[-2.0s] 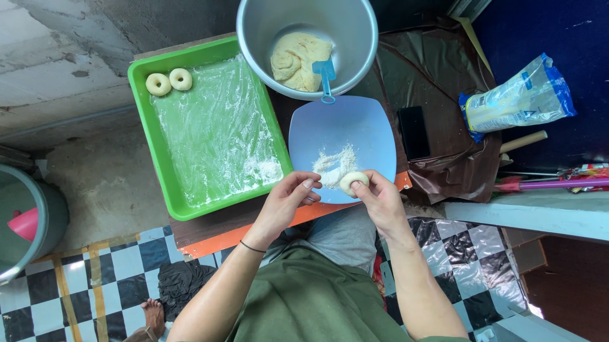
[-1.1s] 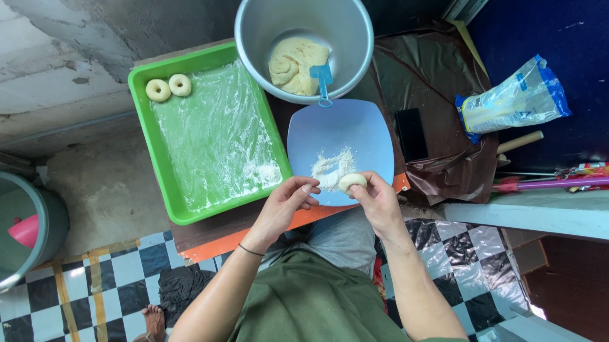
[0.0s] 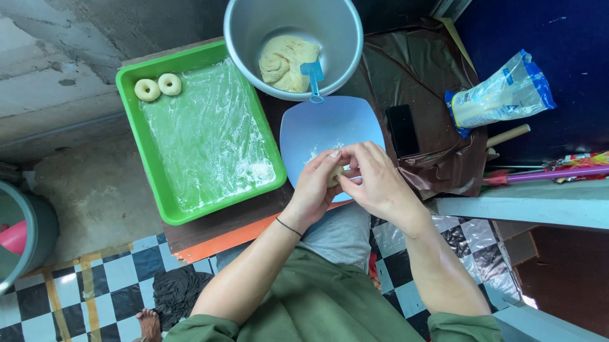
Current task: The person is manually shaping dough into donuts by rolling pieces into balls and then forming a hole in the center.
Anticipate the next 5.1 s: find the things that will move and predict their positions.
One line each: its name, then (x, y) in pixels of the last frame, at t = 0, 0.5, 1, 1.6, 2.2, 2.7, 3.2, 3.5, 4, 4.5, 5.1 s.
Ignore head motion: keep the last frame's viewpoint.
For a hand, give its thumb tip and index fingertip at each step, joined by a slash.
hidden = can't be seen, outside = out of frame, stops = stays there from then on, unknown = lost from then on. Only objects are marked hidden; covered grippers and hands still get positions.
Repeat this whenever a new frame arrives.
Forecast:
small ring of dough: (334, 176) (310, 170) (308, 164) (318, 169) (318, 170) (322, 173) (322, 175) (325, 174) (326, 173) (317, 175) (321, 179)
left hand: (335, 154)/(349, 153) (306, 147)/(327, 145) (300, 144)/(321, 138) (309, 147)/(331, 143) (317, 148)/(336, 150) (324, 150)/(339, 151) (326, 152)/(340, 155) (323, 151)/(348, 143) (304, 148)/(332, 147) (309, 148)/(333, 147) (322, 156)/(339, 163)
right hand: (337, 177)/(341, 157) (343, 177)/(343, 170) (350, 163)/(351, 160) (328, 181)/(317, 168) (325, 194)/(319, 171) (319, 211)/(320, 167) (326, 209)/(322, 171) (342, 172)/(340, 156) (321, 175)/(332, 164) (320, 190)/(320, 174) (331, 201)/(321, 179)

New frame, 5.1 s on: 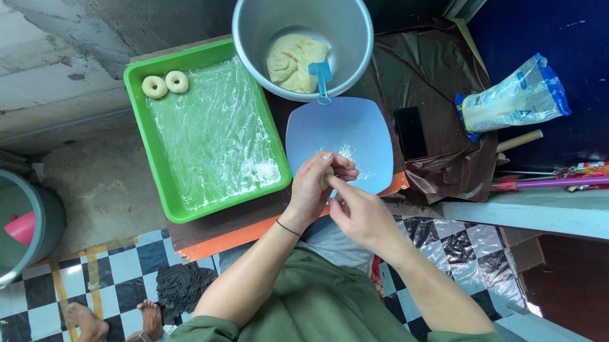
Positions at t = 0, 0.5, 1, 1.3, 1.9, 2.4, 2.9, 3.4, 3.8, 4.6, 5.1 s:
small ring of dough: (326, 178) (329, 179) (330, 176) (330, 177) (332, 185) (343, 176) (330, 174) stops
left hand: (327, 154)/(345, 162) (331, 156)/(345, 165) (329, 154)/(353, 155) (333, 155)/(347, 165) (330, 157)/(346, 167) (332, 161)/(348, 156) (321, 150)/(344, 152) (320, 150)/(337, 160) (315, 147)/(334, 159) (329, 152)/(338, 164) (320, 144)/(350, 142)
right hand: (335, 201)/(326, 178) (338, 196)/(327, 181) (333, 192)/(330, 176) (335, 199)/(331, 177) (323, 207)/(335, 185) (342, 186)/(346, 174) (342, 186)/(337, 174) (330, 187)/(325, 174) (330, 197)/(324, 176) (339, 197)/(330, 182) (337, 174)/(338, 157)

